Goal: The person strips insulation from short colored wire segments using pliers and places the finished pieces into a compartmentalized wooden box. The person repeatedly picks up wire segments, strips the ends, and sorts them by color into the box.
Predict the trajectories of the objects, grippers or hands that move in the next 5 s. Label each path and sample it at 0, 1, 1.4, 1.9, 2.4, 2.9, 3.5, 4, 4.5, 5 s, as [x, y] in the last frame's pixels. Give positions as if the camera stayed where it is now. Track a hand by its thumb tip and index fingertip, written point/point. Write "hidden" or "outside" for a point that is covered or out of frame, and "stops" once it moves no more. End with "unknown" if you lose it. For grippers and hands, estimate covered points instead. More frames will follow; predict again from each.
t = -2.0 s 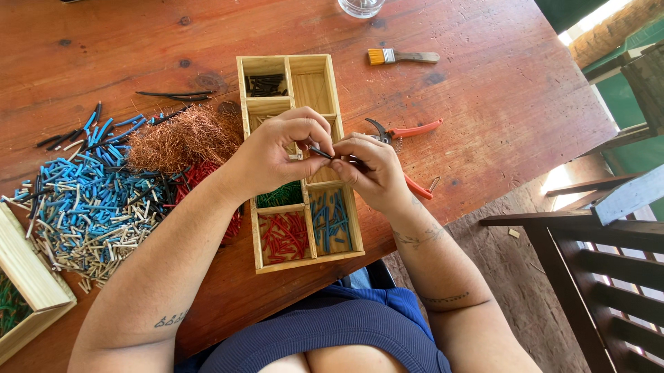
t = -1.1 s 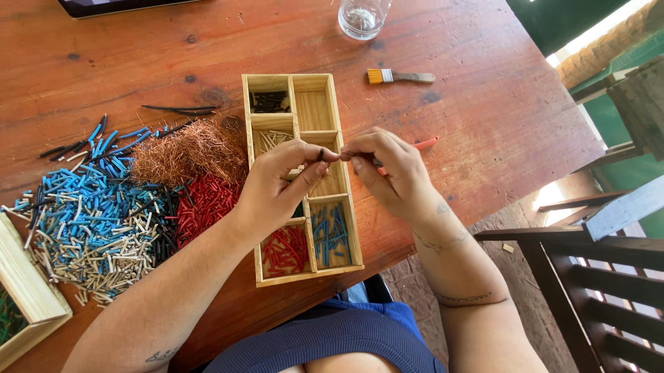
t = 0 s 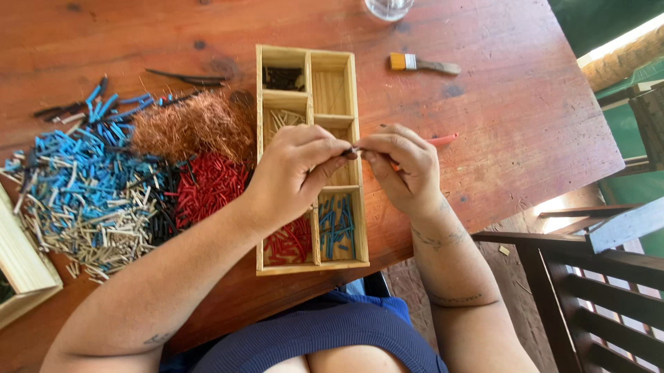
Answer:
short black wire segment: [348, 152] [342, 137] [345, 142] [358, 147] [360, 145] [359, 144] [370, 145] [368, 151] [358, 140] [348, 129]
bunch of black wires: [386, 128] [388, 123] [389, 121] [393, 127] [393, 125] [393, 122] [396, 125] [400, 128] [404, 126] [419, 134]
left hand: [342, 152]/[355, 155] [340, 145]/[344, 142] [342, 144]/[345, 146] [352, 147]/[356, 150] [358, 148]/[358, 150] [358, 148]/[356, 152] [362, 145]/[366, 157] [369, 150]/[361, 159] [375, 149]/[375, 155] [359, 143]/[370, 143]
right hand: [365, 148]/[357, 143] [362, 135]/[356, 133] [372, 139]/[363, 139] [389, 146]/[377, 141] [384, 139]/[390, 151] [385, 141]/[386, 151] [406, 156]/[407, 162] [390, 159]/[393, 162] [404, 161]/[402, 160] [408, 141]/[408, 126]

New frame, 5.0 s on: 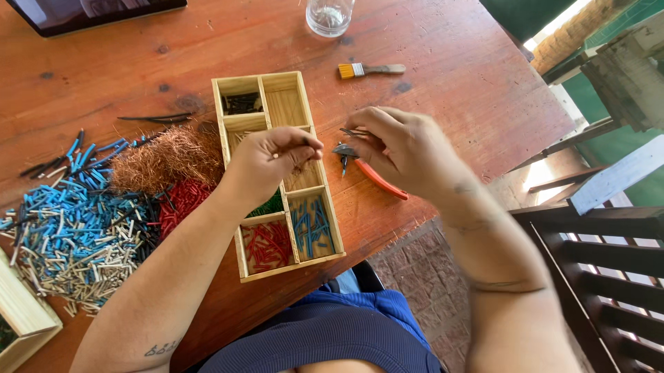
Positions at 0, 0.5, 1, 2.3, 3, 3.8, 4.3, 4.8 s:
short black wire segment: [300, 141] [288, 133] [297, 138] hidden hidden hidden hidden [303, 160]
bunch of black wires: [356, 133] [320, 152] [329, 150] [322, 154] [321, 154] [324, 150] [326, 149] [335, 145]
left hand: [313, 151]/[322, 149] [298, 136]/[301, 129] [309, 150]/[313, 138] [297, 157]/[298, 156] [295, 162]/[300, 156] [301, 163]/[303, 151] [307, 158]/[307, 153] [310, 163]/[304, 161]
right hand: [347, 140]/[346, 128] [303, 153]/[302, 154] [314, 151]/[311, 160] [307, 159]/[313, 164] [304, 162]/[312, 167] [308, 160]/[310, 167] [311, 157]/[317, 166] [313, 159]/[325, 169]

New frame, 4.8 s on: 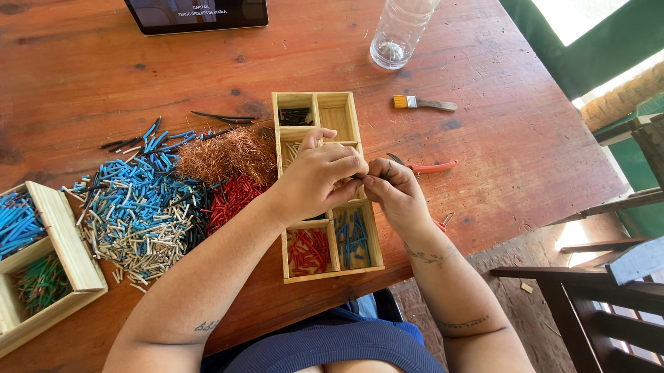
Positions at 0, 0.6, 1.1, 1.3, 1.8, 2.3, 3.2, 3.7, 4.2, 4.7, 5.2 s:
short black wire segment: [356, 177] [359, 173] [352, 172] [355, 163] [359, 164] [363, 168] [357, 168] [360, 169] [364, 169] [358, 164] [352, 161]
bunch of black wires: [388, 169] [399, 166] [399, 164] [402, 160] [390, 161] [392, 168] [400, 165] [404, 172] [410, 179] [401, 179] [392, 178]
left hand: [363, 181]/[358, 178] [370, 179]/[367, 175] [367, 177]/[365, 171] [366, 172]/[365, 165] [365, 164]/[362, 163] [367, 167]/[362, 167] [371, 176]/[364, 173] [380, 173]/[369, 172] [380, 179]/[371, 177] [373, 172]/[365, 172] [362, 166]/[359, 162]
right hand: [364, 178]/[374, 189] [371, 173]/[381, 182] [372, 169]/[381, 179] [378, 167]/[384, 176] [374, 168]/[372, 176] [369, 166]/[371, 181] [372, 169]/[382, 182] [378, 168]/[387, 185] [379, 176]/[388, 192] stops

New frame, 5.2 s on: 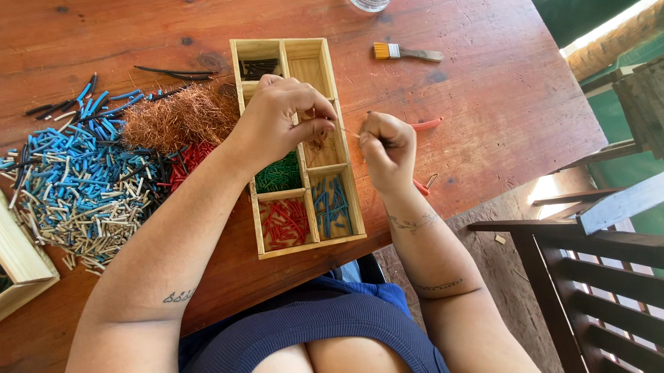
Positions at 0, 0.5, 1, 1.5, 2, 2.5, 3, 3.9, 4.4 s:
short black wire segment: [326, 118] [313, 115] [311, 122] [309, 123] [324, 128] [310, 115] [299, 97] [268, 80] [260, 69]
bunch of black wires: [372, 137] [362, 137] [343, 140] [346, 141] [363, 133] [351, 137] [349, 130] [341, 141] [336, 142]
thin copper strands: [351, 133] [333, 126] [324, 126] hidden hidden hidden hidden hidden hidden
left hand: [338, 124]/[334, 120] [322, 109]/[318, 104] [319, 112]/[317, 108] [318, 113]/[317, 107] [330, 134]/[334, 114] [309, 104]/[312, 92] [294, 82]/[291, 82] [259, 69]/[245, 74] [250, 60]/[236, 66]
right hand: [362, 136]/[373, 154] [346, 133]/[354, 147] [321, 136]/[331, 137] [326, 135]/[327, 135] [335, 124]/[336, 127] [326, 130]/[324, 129] [341, 136]/[340, 128] [324, 141]/[324, 134] [323, 143]/[321, 139]

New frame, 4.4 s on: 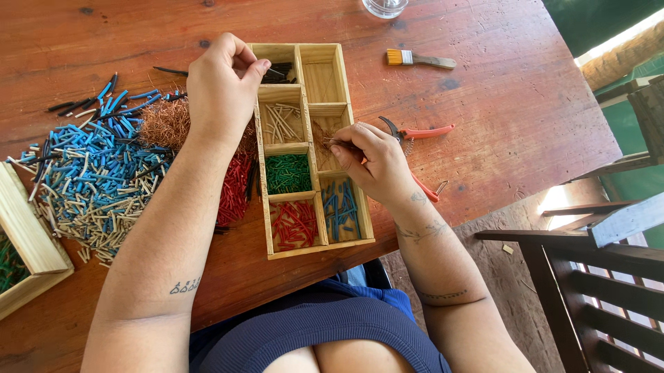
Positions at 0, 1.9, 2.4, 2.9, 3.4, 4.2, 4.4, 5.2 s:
bunch of black wires: [349, 146] [194, 170] [185, 181] [192, 175] [201, 186] [187, 168] hidden hidden
right hand: [335, 146]/[334, 142] [211, 168]/[194, 161] [190, 181]/[196, 174] [202, 173]/[209, 173] [224, 188]/[222, 187] [204, 164]/[204, 160] [178, 154]/[182, 150] [172, 156]/[179, 152]

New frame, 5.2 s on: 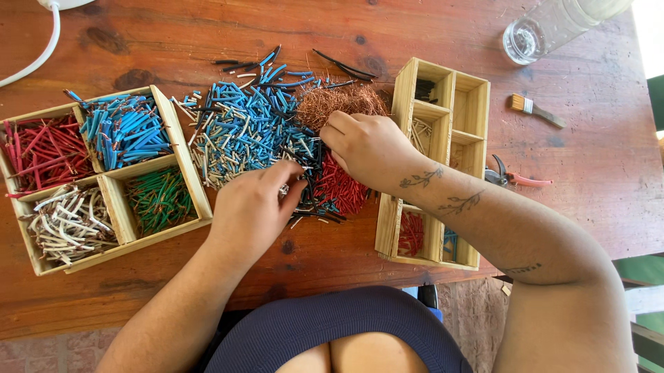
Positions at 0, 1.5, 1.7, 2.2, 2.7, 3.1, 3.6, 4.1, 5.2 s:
bunch of black wires: hidden [515, 193] [520, 185] [504, 177] [521, 181] [540, 195] [550, 188] [528, 188] [572, 184]
short black wire segment: hidden [496, 179] [492, 182] [481, 173] [493, 180] [503, 186] [496, 180] [492, 180] [501, 170]
left hand: [292, 186]/[296, 170] [494, 195]/[499, 167] [491, 202]/[498, 168] [497, 186]/[496, 175] [512, 185]/[518, 183] [521, 189]/[517, 187] [509, 184]/[512, 189] [503, 185]/[515, 181] [498, 176]/[505, 171]
right hand: [330, 144]/[335, 142] [513, 206]/[502, 194] [508, 192]/[496, 185] [487, 176]/[486, 196] [505, 172]/[499, 190] [516, 177]/[509, 196] [521, 177]/[514, 192] [495, 182]/[496, 181] [552, 180]/[558, 173]

